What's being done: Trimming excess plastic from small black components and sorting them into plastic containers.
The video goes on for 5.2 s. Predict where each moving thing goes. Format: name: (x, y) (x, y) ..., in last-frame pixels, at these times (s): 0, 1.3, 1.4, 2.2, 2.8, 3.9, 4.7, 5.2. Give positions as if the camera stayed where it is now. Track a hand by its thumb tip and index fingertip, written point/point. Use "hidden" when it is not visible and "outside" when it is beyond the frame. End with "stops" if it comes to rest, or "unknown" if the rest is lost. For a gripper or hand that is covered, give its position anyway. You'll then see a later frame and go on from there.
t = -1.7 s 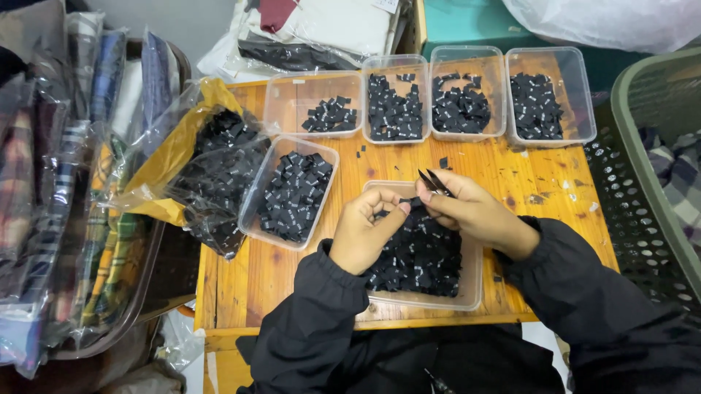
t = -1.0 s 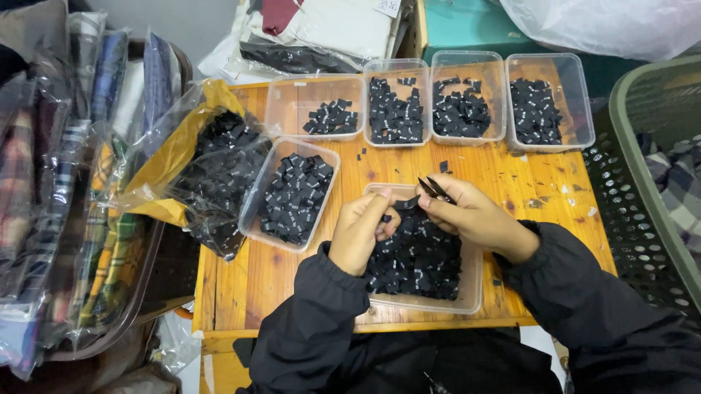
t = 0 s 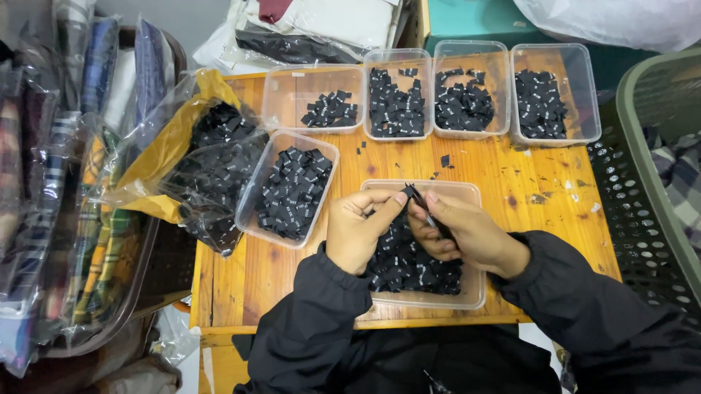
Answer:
black thread snips: (426, 211) (426, 208) (426, 208) (426, 208) (426, 208) (445, 187) (530, 111) (504, 142)
left hand: (404, 195)/(403, 191) (407, 196)/(407, 194) (407, 196)/(407, 194) (405, 197)/(407, 195) (405, 197)/(407, 195) (403, 206)/(415, 211) (394, 204)/(411, 192) (390, 197)/(414, 178)
right hand: (428, 189)/(419, 217) (428, 186)/(422, 217) (429, 186)/(423, 217) (429, 186)/(425, 216) (428, 188)/(425, 217) (421, 195)/(421, 201) (498, 107)/(503, 103) (464, 145)/(465, 137)

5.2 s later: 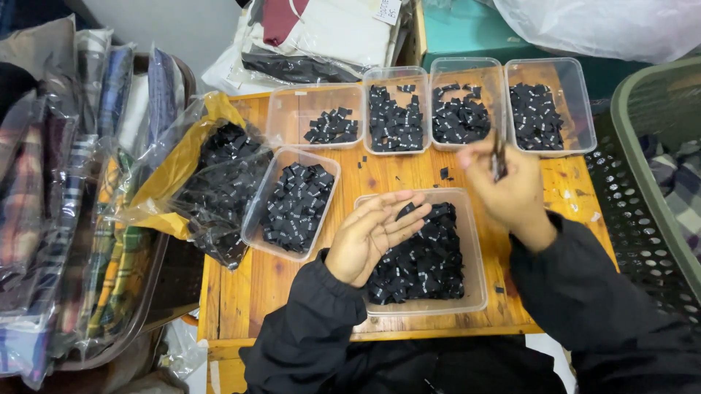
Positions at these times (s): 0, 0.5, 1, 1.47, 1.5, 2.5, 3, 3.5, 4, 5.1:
black thread snips: (498, 156) (445, 213) (440, 230) (448, 210) (448, 210) (435, 221) (429, 218) stops
left hand: (388, 211)/(411, 192) (399, 222)/(404, 190) (416, 216)/(423, 204) (412, 222)/(421, 217) (413, 222)/(421, 217) (418, 222)/(417, 216) (416, 222)/(416, 218) (415, 223)/(417, 219) (417, 224)/(416, 219) (419, 228)/(419, 225)
right hand: (460, 160)/(460, 153) (416, 213)/(412, 208) (421, 217)/(417, 219) (424, 211)/(416, 206) (421, 214)/(415, 209) (433, 202)/(433, 242) (423, 204)/(441, 239) stops

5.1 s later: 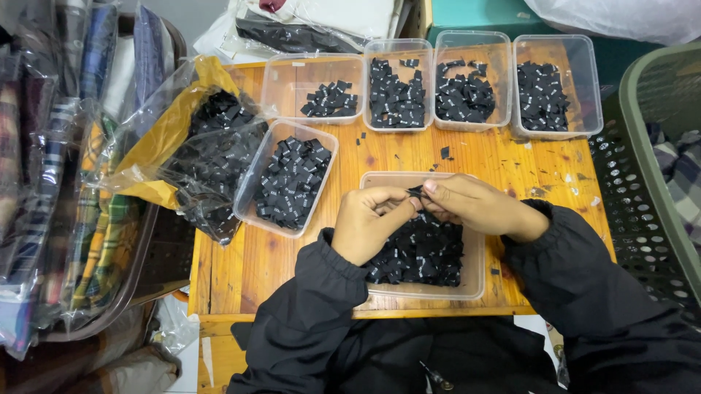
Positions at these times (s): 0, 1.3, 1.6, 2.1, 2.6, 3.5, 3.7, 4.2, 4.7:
black thread snips: (428, 196) (446, 181) (454, 161) (364, 85) (411, 90) (461, 186) (455, 192) (446, 189) (455, 180)
small black label: (415, 193) (418, 207) (420, 186) hidden hidden hidden hidden hidden hidden
left hand: (418, 204)/(418, 202) (416, 202)/(424, 202) (432, 251)/(423, 223) (397, 228)/(395, 228) (414, 208)/(416, 196) (412, 211)/(418, 201) (416, 211)/(420, 201) (431, 210)/(429, 193) (422, 211)/(420, 200)
right hand: (422, 180)/(445, 217) (419, 198)/(413, 193) (421, 184)/(421, 177) (352, 105)/(349, 101) (380, 105)/(375, 105) (428, 204)/(426, 192) (423, 208)/(423, 206) (422, 201)/(420, 203) (431, 190)/(427, 193)

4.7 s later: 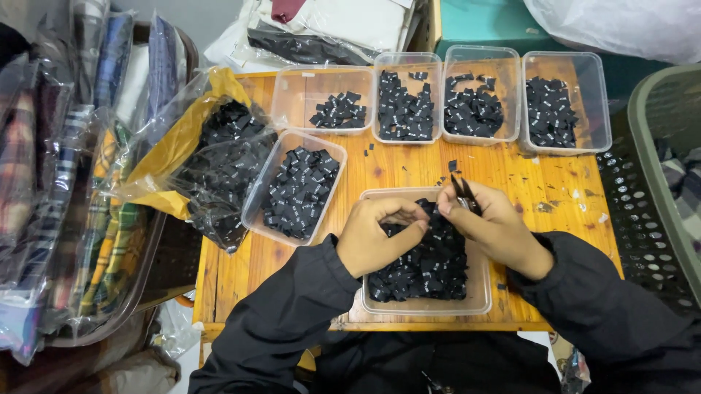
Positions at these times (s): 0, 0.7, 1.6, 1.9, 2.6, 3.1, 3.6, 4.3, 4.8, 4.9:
black thread snips: (466, 196) (444, 224) (431, 222) (431, 222) (444, 216) (448, 201) (450, 200) (464, 191) (460, 196) (459, 196)
left hand: (432, 226)/(430, 214) (424, 218)/(423, 217) (418, 221)/(418, 221) (417, 220)/(417, 220) (422, 214)/(423, 208) (428, 223)/(427, 209) (432, 228)/(432, 217) (436, 226)/(424, 210) (419, 214)/(423, 212) (421, 213)/(425, 212)
right hand: (441, 205)/(437, 208) (449, 205)/(441, 244) (432, 205)/(442, 244) (431, 205)/(442, 243) (445, 187)/(437, 232) (432, 206)/(448, 226) (427, 208)/(438, 224) (436, 200)/(435, 203) (433, 207)/(435, 206) (433, 207)/(433, 206)

